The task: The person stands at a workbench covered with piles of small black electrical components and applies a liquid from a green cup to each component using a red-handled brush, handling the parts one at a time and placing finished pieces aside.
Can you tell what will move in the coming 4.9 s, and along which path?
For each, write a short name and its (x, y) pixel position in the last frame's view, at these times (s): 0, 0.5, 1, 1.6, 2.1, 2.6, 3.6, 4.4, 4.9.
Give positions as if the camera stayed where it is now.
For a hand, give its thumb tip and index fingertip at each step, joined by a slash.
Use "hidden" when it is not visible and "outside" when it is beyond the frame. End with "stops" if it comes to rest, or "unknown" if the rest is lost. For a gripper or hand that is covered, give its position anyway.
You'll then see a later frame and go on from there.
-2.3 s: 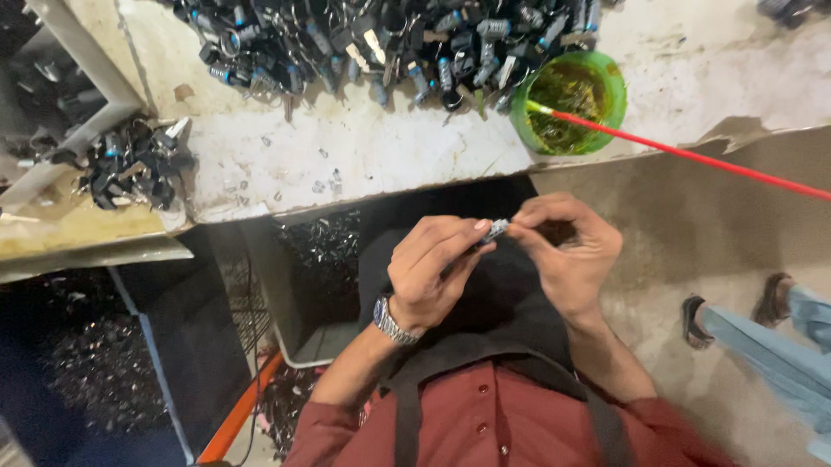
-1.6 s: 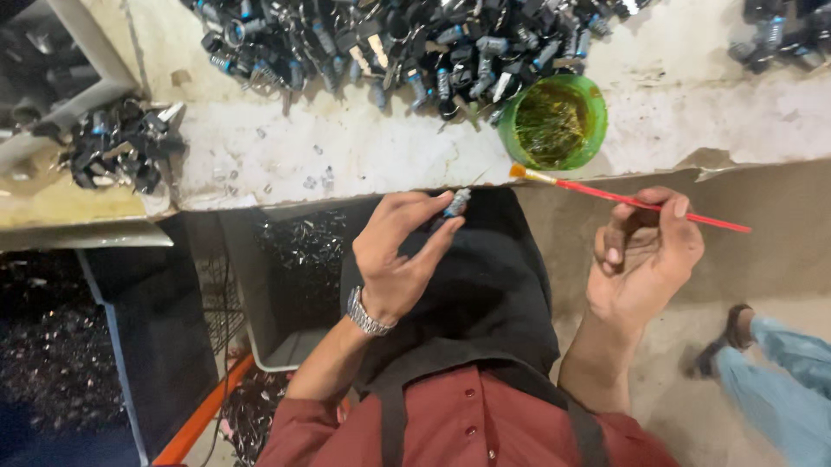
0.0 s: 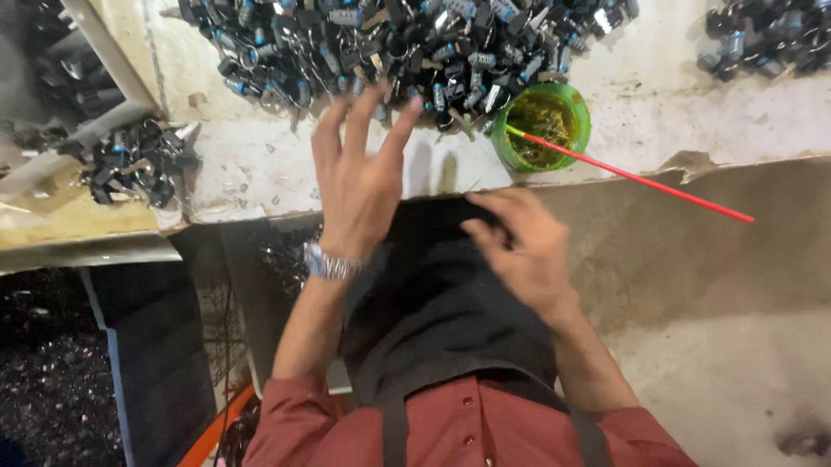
red-handled brush: (630, 175) (630, 175) (630, 175) (630, 175) (630, 175) (630, 175) (609, 210) (661, 208) (610, 196)
grey and blue lock cylinder with keys: hidden hidden hidden (415, 213) (455, 238) (449, 238) (450, 210) (400, 226) hidden
right hand: (479, 218)/(489, 194) (459, 212)/(449, 170) (457, 203)/(450, 149) (475, 227)/(467, 217) (471, 236)/(478, 226) (610, 198)/(607, 185) (686, 218)/(639, 218) (728, 223)/(682, 205) (552, 211)/(548, 209)

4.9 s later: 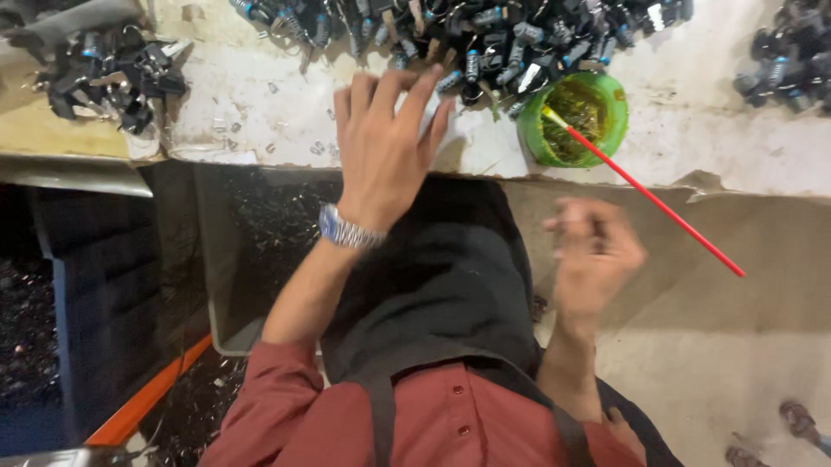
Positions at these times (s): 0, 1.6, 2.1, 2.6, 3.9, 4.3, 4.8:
grey and blue lock cylinder with keys: hidden hidden hidden hidden (438, 181) (464, 198) (468, 206)
right hand: (570, 201)/(565, 197) (472, 175)/(471, 151) unknown

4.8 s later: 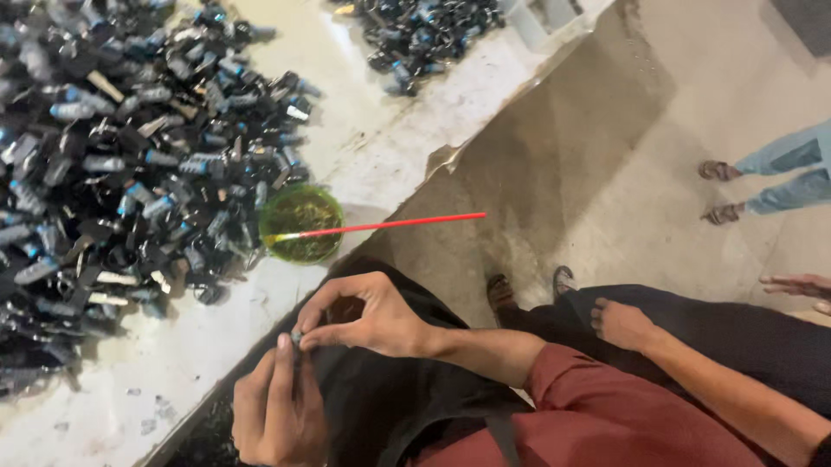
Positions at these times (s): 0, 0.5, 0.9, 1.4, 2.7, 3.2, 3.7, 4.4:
red-handled brush: (377, 226) (386, 231) (384, 220) (375, 245) (373, 216) stops
grey and blue lock cylinder with keys: (296, 339) (265, 348) (250, 345) (252, 341) hidden hidden hidden hidden
grey and blue lock cylinder with keys: hidden hidden hidden hidden (213, 361) (278, 373) (260, 436) (216, 420)
left hand: (299, 338)/(283, 330) (266, 361)/(242, 332) (254, 360)/(229, 347) (266, 352)/(235, 346) (214, 379)/(210, 349) (202, 427)/(200, 418) (259, 447)/(230, 446) (230, 421)/(204, 410)
right hand: (314, 337)/(313, 324) (392, 229)/(372, 228) (397, 210)/(377, 215) (414, 225)/(393, 237) (339, 286)/(348, 292) (285, 380)/(272, 368) (270, 434)/(260, 412) (286, 323)/(270, 317)

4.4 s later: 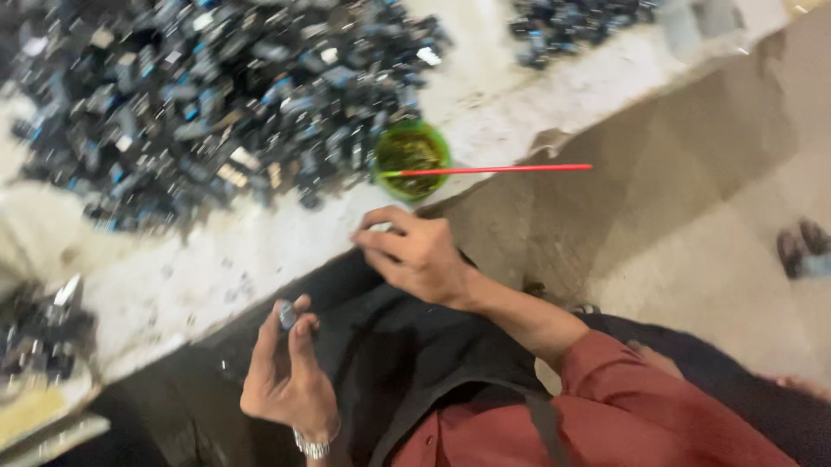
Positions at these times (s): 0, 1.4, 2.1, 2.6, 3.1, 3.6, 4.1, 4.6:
red-handled brush: (487, 170) (487, 170) (487, 170) (487, 170) (491, 168) (480, 204) (462, 221) (497, 177)
grey and blue lock cylinder with keys: (287, 314) (319, 301) (354, 284) (346, 293) (307, 288) (336, 281) (343, 273) (321, 297)
left hand: (298, 319)/(279, 302) (326, 303)/(308, 289) (356, 299)/(339, 281) (354, 301)/(338, 279) (312, 294)/(296, 276) (344, 286)/(320, 273) (353, 283)/(326, 268) (325, 304)/(302, 291)
right hand: (368, 249)/(357, 238) (359, 255)/(361, 245) (370, 284)/(368, 274) (449, 203)/(445, 206) (497, 169)/(477, 166) (527, 191)/(503, 201) (512, 203)/(490, 216) (559, 175)/(530, 173)

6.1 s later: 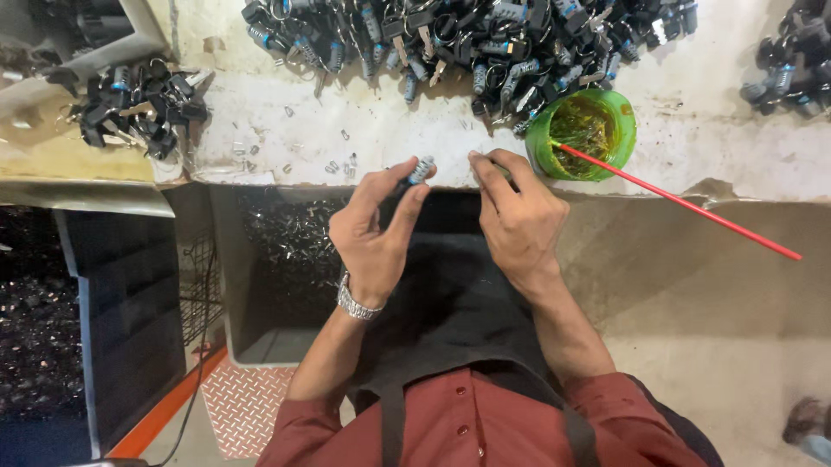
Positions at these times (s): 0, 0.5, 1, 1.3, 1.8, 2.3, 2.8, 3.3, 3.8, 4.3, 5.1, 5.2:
red-handled brush: (675, 198) (675, 198) (675, 198) (675, 198) (722, 207) (662, 236) (667, 217) (681, 187) stops
grey and blue lock cylinder with keys: (419, 171) (470, 206) (485, 217) (468, 218) (481, 221) (500, 207) (488, 210) hidden hidden hidden hidden hidden
grey and blue lock cylinder with keys: hidden hidden hidden hidden hidden hidden hidden hidden (441, 137) (425, 149) (471, 217) (474, 225)
left hand: (421, 188)/(407, 158) (467, 222)/(455, 196) (474, 235)/(471, 218) (468, 234)/(455, 212) (477, 235)/(467, 215) (496, 222)/(487, 199) (480, 227)/(472, 204) (472, 144)/(459, 118) (423, 151)/(405, 134) (425, 167)/(415, 143) (464, 228)/(467, 216) (468, 239)/(471, 222)
right hand: (485, 177)/(477, 157) (493, 210)/(498, 201) (496, 221)/(509, 210) (658, 203)/(682, 173) (711, 192)/(688, 183) (712, 242)/(668, 243) (717, 231)/(681, 231) (674, 204)/(672, 202) (465, 207)/(496, 148) (501, 227)/(510, 224) (490, 231)/(498, 223) (490, 232)/(498, 223)

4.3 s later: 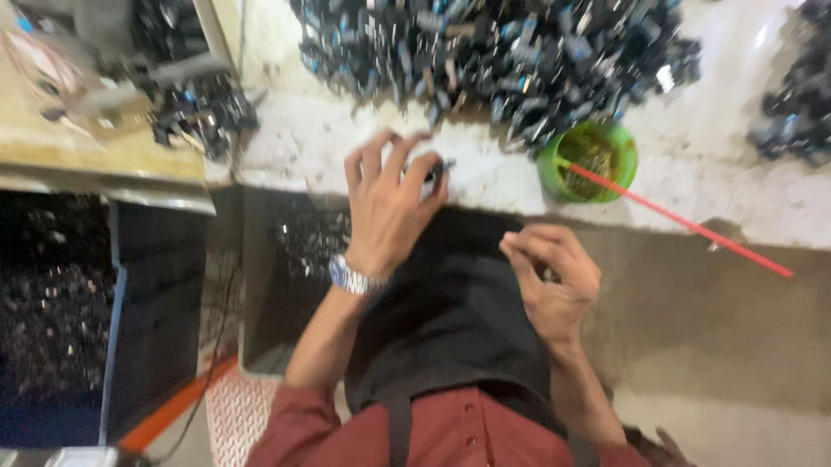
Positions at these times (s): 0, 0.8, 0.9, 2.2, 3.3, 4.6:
red-handled brush: (675, 218) (675, 218) (675, 218) (725, 250) (675, 220) (648, 231)
grey and blue lock cylinder with keys: (441, 167) (480, 232) (482, 241) (492, 226) hidden hidden
left hand: (441, 183)/(433, 161) (473, 243)/(477, 233) (475, 253)/(479, 238) (488, 242)/(481, 218) (390, 218)/(373, 196) (395, 195)/(398, 177)
right hand: (508, 245)/(516, 242) (496, 246)/(504, 239) (497, 248)/(505, 240) (783, 272)/(739, 257) (695, 228)/(674, 221) (510, 243)/(510, 222)

